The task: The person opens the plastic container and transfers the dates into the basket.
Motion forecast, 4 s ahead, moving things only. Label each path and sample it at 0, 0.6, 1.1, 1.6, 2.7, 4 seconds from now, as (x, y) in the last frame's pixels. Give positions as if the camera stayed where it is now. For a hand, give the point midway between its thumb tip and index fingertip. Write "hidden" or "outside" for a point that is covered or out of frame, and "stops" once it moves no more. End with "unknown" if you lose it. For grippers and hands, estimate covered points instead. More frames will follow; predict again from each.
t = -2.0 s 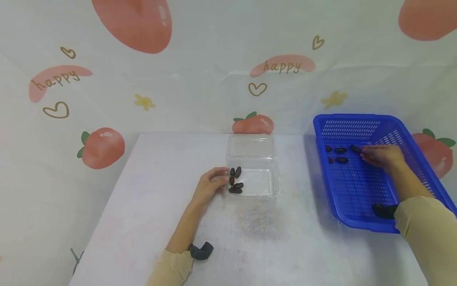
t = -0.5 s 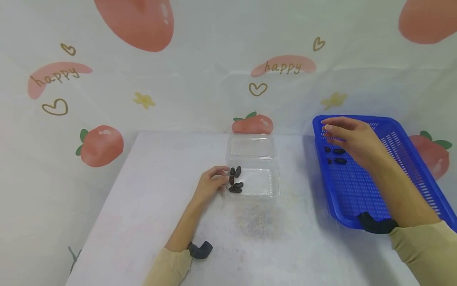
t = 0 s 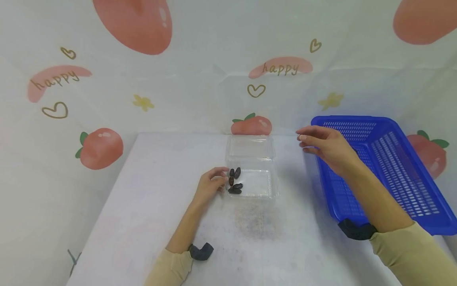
right hand: (297, 135) (274, 148) (258, 161) (243, 172) (241, 184) (237, 184)

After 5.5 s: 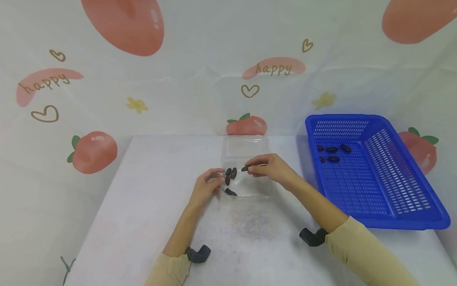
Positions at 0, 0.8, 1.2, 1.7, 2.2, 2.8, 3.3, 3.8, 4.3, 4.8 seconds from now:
dark brown date: (246, 168) (280, 150) (306, 141) (330, 134) (343, 139) (348, 146) (348, 153) (345, 159) stops
right hand: (246, 168) (281, 147) (308, 139) (335, 134) (349, 138) (353, 144) (351, 153) (349, 159) (355, 156) (345, 145)

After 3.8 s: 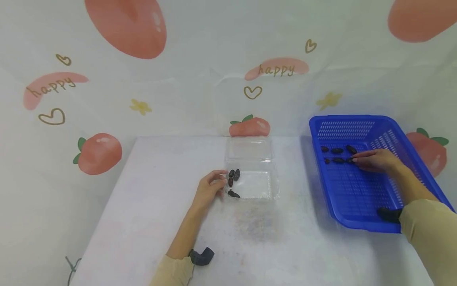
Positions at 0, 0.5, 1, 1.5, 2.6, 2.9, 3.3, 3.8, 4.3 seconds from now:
right hand: (354, 161) (361, 158) (351, 146) (337, 137) (282, 157) (268, 164) (250, 175) (241, 185) (236, 192)

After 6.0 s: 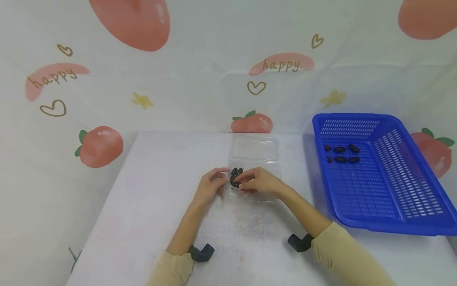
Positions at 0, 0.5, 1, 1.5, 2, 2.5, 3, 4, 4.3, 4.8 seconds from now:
dark brown date: (236, 184) (253, 177) (278, 167) (308, 158) (327, 153) (333, 154) (332, 164) stops
right hand: (235, 187) (252, 178) (280, 167) (311, 157) (331, 153) (339, 155) (334, 165) (337, 166) (341, 156) (333, 151)

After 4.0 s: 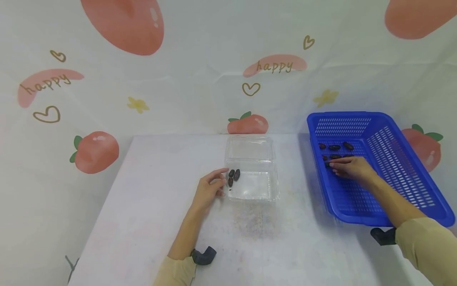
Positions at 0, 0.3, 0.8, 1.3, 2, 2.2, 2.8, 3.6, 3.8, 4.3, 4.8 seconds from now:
right hand: (332, 164) (336, 154) (327, 149) (305, 152) (258, 165) (251, 168) (240, 174) (235, 178) (234, 181) (237, 184) (242, 180)

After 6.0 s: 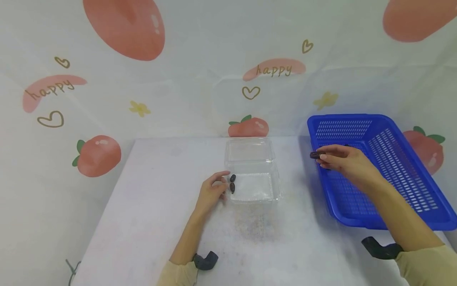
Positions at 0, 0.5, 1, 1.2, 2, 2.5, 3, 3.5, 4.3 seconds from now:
dark brown date: (316, 155) (335, 154) (339, 161) (338, 163) stops
right hand: (319, 154) (341, 155) (343, 161) (341, 163) (343, 167) (343, 162) (342, 153) (326, 153) (267, 165)

